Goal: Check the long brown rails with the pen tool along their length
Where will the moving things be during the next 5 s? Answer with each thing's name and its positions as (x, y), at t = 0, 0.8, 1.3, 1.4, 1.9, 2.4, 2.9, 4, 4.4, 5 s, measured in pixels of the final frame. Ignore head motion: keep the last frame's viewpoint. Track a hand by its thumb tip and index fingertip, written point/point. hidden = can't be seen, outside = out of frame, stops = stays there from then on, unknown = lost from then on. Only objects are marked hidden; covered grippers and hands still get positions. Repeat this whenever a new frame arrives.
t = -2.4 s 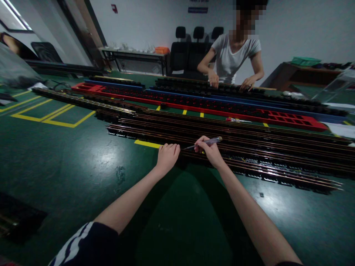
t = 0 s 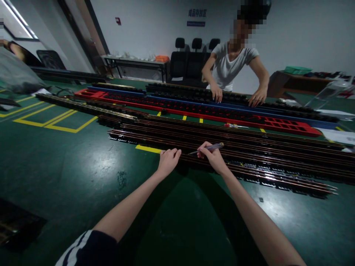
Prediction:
grey pen tool: (209, 149) (216, 149) (217, 149) (217, 149) (217, 149) (219, 148) (218, 148) (210, 149) (213, 149) (221, 149)
long dark brown rail with metal rods: (251, 176) (247, 174) (249, 173) (248, 174) (248, 174) (248, 174) (248, 174) (241, 171) stops
left hand: (180, 150)/(178, 159) (180, 151)/(180, 150) (189, 162)/(190, 153) (188, 162)/(191, 153) (185, 160)/(189, 154) (185, 160)/(189, 154) (185, 159)/(189, 155) (180, 158)/(187, 152) (180, 158)/(188, 152) (189, 162)/(189, 153)
right hand: (199, 147)/(200, 151) (208, 148)/(208, 152) (209, 148)/(209, 152) (209, 148)/(209, 152) (210, 148)/(209, 152) (210, 147)/(210, 152) (210, 148)/(210, 152) (200, 150)/(200, 152) (204, 148)/(204, 152) (213, 149)/(212, 152)

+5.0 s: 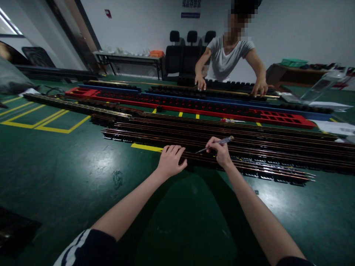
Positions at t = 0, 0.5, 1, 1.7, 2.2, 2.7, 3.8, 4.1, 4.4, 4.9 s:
grey pen tool: (217, 144) (217, 143) (217, 144) (218, 144) (214, 144) (211, 145) (208, 146) (208, 146) (210, 146) (215, 145)
long dark brown rail with metal rods: (237, 166) (237, 166) (237, 166) (236, 165) (231, 164) (227, 163) stops
left hand: (186, 159)/(186, 149) (186, 158)/(185, 150) (186, 158)/(185, 149) (186, 157)/(185, 150) (182, 156)/(183, 149) (179, 155)/(183, 150) (181, 158)/(184, 149) (186, 159)/(184, 149) stops
right hand: (209, 144)/(208, 148) (209, 143)/(209, 146) (210, 144)/(209, 148) (211, 144)/(210, 148) (204, 145)/(205, 148) (201, 146)/(201, 148) (199, 146)/(199, 148) (200, 146)/(199, 148) (201, 146)/(201, 148) (206, 145)/(205, 148)

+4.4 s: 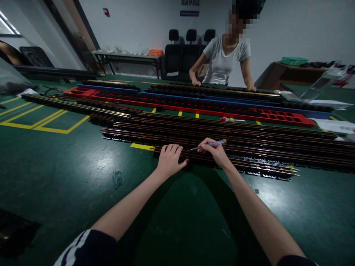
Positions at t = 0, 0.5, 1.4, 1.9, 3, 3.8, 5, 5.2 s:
grey pen tool: (209, 145) (214, 144) (218, 144) (218, 145) (221, 144) (220, 145) (212, 145) (210, 146)
long dark brown rail with metal rods: (225, 163) (225, 163) (225, 163) (225, 163) (225, 163) (222, 162) (213, 161) (211, 160)
left hand: (187, 158)/(183, 149) (187, 157)/(183, 149) (186, 157)/(182, 149) (187, 158)/(183, 149) (187, 157)/(183, 149) (187, 157)/(182, 150) (179, 155)/(181, 148) (179, 155)/(182, 149)
right hand: (201, 145)/(201, 147) (206, 144)/(205, 147) (210, 144)/(210, 148) (211, 144)/(210, 148) (213, 144)/(213, 149) (211, 145)/(211, 149) (202, 144)/(202, 148) (201, 145)/(201, 148)

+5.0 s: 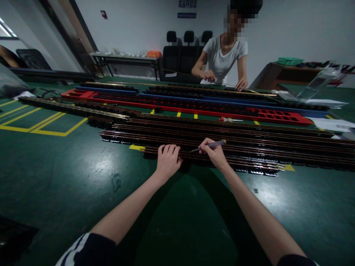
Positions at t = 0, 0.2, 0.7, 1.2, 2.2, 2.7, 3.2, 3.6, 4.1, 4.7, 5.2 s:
grey pen tool: (210, 146) (209, 146) (208, 146) (211, 146) (218, 145) (218, 145) (220, 145) (220, 145) (217, 144) stops
right hand: (200, 145)/(200, 149) (200, 145)/(200, 149) (199, 145)/(199, 149) (202, 145)/(202, 148) (210, 145)/(210, 149) (211, 145)/(211, 149) (213, 145)/(212, 149) (211, 145)/(211, 149) (209, 144)/(208, 148) stops

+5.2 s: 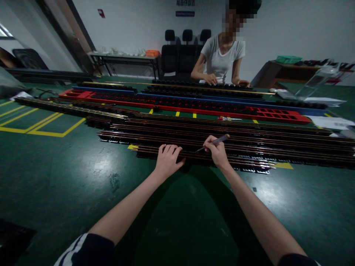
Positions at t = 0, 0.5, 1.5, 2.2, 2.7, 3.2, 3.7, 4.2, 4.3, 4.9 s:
long dark brown rail with metal rods: (204, 159) (201, 159) (193, 158) (192, 158) (191, 158) (188, 158) (188, 158) (188, 158) (188, 158) (185, 157)
left hand: (183, 157)/(182, 150) (181, 156)/(181, 150) (175, 155)/(180, 149) (175, 154)/(180, 149) (174, 155)/(181, 149) (172, 155)/(180, 149) (174, 156)/(181, 149) (182, 157)/(181, 150) stops

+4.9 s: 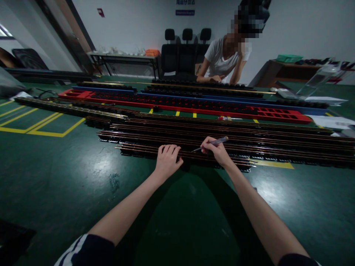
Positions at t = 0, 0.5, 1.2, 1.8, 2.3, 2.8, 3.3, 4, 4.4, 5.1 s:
grey pen tool: (212, 143) (209, 145) (209, 145) (213, 144) (216, 144) (218, 144) (219, 143) (220, 144) (219, 143) (212, 145)
long dark brown rail with metal rods: (185, 157) (182, 157) (181, 158) (179, 158) (179, 157) (179, 157) (179, 157) (179, 157) (178, 157) (174, 156)
left hand: (180, 156)/(181, 149) (177, 156)/(181, 149) (177, 155)/(181, 149) (176, 155)/(181, 149) (176, 155)/(183, 149) (179, 158)/(183, 149) (184, 158)/(183, 150) (186, 159)/(182, 150) (186, 160)/(182, 150) (183, 157)/(180, 149)
right hand: (203, 145)/(203, 148) (199, 146)/(199, 149) (199, 146)/(199, 148) (206, 145)/(205, 148) (209, 144)/(208, 148) (211, 143)/(210, 147) (212, 144)/(211, 148) (212, 144)/(212, 148) (211, 144)/(209, 149) (203, 145)/(202, 149)

